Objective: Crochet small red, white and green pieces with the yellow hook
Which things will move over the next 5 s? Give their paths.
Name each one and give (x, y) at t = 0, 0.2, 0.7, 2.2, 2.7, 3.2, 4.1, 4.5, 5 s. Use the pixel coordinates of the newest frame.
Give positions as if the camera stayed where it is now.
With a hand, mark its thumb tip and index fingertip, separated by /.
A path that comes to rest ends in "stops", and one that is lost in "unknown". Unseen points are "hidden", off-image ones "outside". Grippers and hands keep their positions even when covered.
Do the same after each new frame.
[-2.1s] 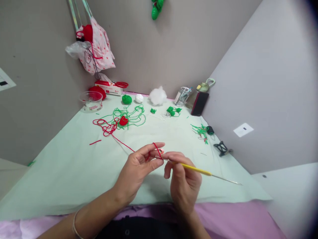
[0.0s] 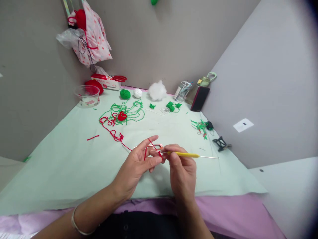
yellow crochet hook: (185, 155) (186, 155) (192, 156) (189, 162) (187, 157) (190, 158) (199, 165) (196, 163) (193, 172)
small red crochet piece with trailing yarn: (160, 155) (160, 155) (158, 155) (155, 157) (155, 162) (155, 159) (157, 156) stops
left hand: (166, 156)/(159, 136) (165, 154)/(160, 137) (162, 151)/(157, 137) (162, 157)/(153, 133) (159, 161)/(160, 138) (161, 160)/(160, 138) (161, 154)/(160, 144) (161, 155)/(158, 154) (160, 157)/(157, 155)
right hand: (170, 152)/(164, 149) (170, 153)/(165, 150) (177, 152)/(171, 150) (172, 157)/(166, 156) (178, 153)/(170, 157) (178, 154)/(172, 156) (181, 157)/(175, 156) (178, 156)/(173, 154) (171, 162)/(166, 158)

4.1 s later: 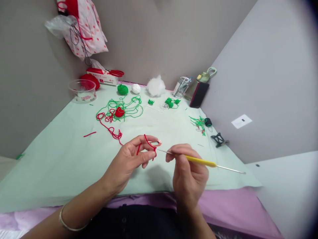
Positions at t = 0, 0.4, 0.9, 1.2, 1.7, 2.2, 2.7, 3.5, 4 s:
yellow crochet hook: (198, 161) (194, 158) (192, 168) (192, 167) (192, 155) (188, 152) (184, 177) (195, 162) (177, 173)
left hand: (159, 150)/(158, 140) (159, 150)/(156, 149) (158, 153)/(155, 151) (161, 155)/(158, 138) (161, 155)/(159, 137) (160, 153)/(163, 143) (161, 151)/(163, 143) (159, 148)/(161, 142) (160, 148)/(160, 139)
right hand: (179, 152)/(173, 151) (176, 151)/(171, 150) (169, 158)/(164, 154) (168, 157)/(161, 154) (175, 151)/(168, 151) (178, 150)/(169, 151) (167, 160)/(161, 154) (176, 155)/(169, 152) (161, 156)/(154, 152)

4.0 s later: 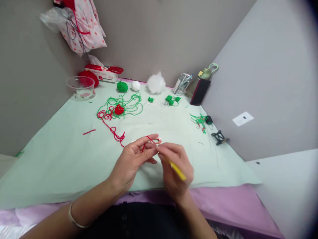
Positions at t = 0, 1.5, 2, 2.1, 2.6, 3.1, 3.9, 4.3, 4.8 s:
yellow crochet hook: (177, 171) (188, 157) (196, 155) (190, 154) (185, 165) (185, 151) (178, 146) (179, 146) (178, 155)
small red crochet piece with trailing yarn: (157, 150) (159, 150) (156, 147) (158, 149) (157, 150) (161, 151) (162, 152) (164, 150) (159, 151)
left hand: (161, 146)/(160, 137) (163, 151)/(164, 139) (157, 144)/(159, 140) (159, 147)/(159, 139) (159, 146)/(161, 140) (159, 149)/(160, 138) (162, 153)/(163, 141) (160, 152)/(161, 139) (158, 150)/(160, 138)
right hand: (161, 154)/(154, 150) (170, 149)/(164, 148) (177, 149)/(171, 147) (175, 148)/(168, 147) (167, 153)/(162, 148) (170, 148)/(165, 144) (165, 148)/(168, 147) (166, 146)/(169, 145) (158, 151)/(160, 149)

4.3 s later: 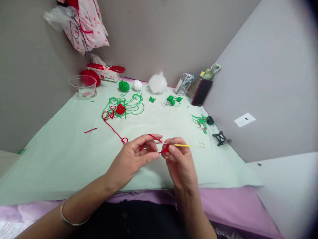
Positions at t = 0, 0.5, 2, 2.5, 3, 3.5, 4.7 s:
yellow crochet hook: (180, 145) (179, 155) (175, 152) (177, 151) (179, 153) (184, 151) (181, 174)
small red crochet piece with trailing yarn: (165, 149) (160, 151) (158, 154) (160, 150) (162, 148) (159, 147) (159, 153)
left hand: (161, 152)/(163, 138) (160, 150)/(161, 137) (157, 151)/(164, 140) (160, 149)/(161, 135) (162, 148)/(162, 137) (161, 145)/(158, 130) (161, 146)/(162, 138)
right hand: (168, 146)/(170, 144) (159, 151)/(162, 149) (160, 152)/(163, 152) (162, 149)/(164, 149) (162, 146)/(165, 146) (172, 145)/(167, 144) (166, 157)/(161, 150)

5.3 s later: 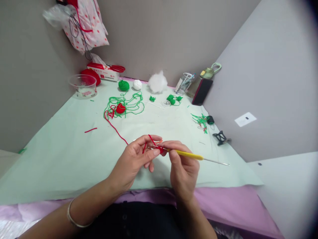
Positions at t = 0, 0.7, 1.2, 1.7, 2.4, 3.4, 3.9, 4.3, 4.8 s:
yellow crochet hook: (187, 155) (172, 177) (182, 167) (187, 145) (191, 151) (195, 158) (193, 156) (193, 153) (188, 156)
left hand: (163, 148)/(163, 140) (163, 147)/(163, 136) (164, 148)/(163, 134) (160, 145)/(163, 138) (162, 146)/(162, 137) (160, 148)/(162, 138) (162, 149)/(163, 139) (163, 152)/(162, 137) (166, 153)/(154, 127)
right hand: (170, 148)/(164, 146) (162, 153)/(158, 147) (166, 150)/(161, 145) (178, 144)/(170, 144) (176, 146)/(169, 144) (178, 150)/(171, 148) (176, 151)/(168, 150) (177, 149)/(171, 149) (168, 153)/(161, 150)

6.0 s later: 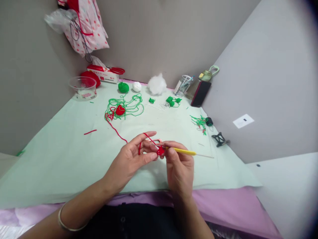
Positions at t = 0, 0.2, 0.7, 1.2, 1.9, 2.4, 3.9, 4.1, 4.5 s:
yellow crochet hook: (183, 151) (183, 151) (176, 156) (174, 156) (181, 153) (183, 157) (183, 169) (169, 184) (185, 156)
left hand: (159, 152)/(157, 133) (159, 152)/(157, 133) (157, 154)/(158, 134) (157, 151)/(154, 133) (155, 146)/(153, 132) (156, 147)/(158, 136) (159, 147)/(158, 135) (159, 148)/(161, 137) (159, 150)/(162, 139)
right hand: (169, 147)/(164, 145) (168, 148)/(164, 145) (158, 153)/(160, 149) (158, 149)/(162, 147) (168, 149)/(164, 146) (165, 151)/(162, 147) (163, 156)/(159, 149) (160, 160)/(154, 153) (170, 152)/(164, 150)

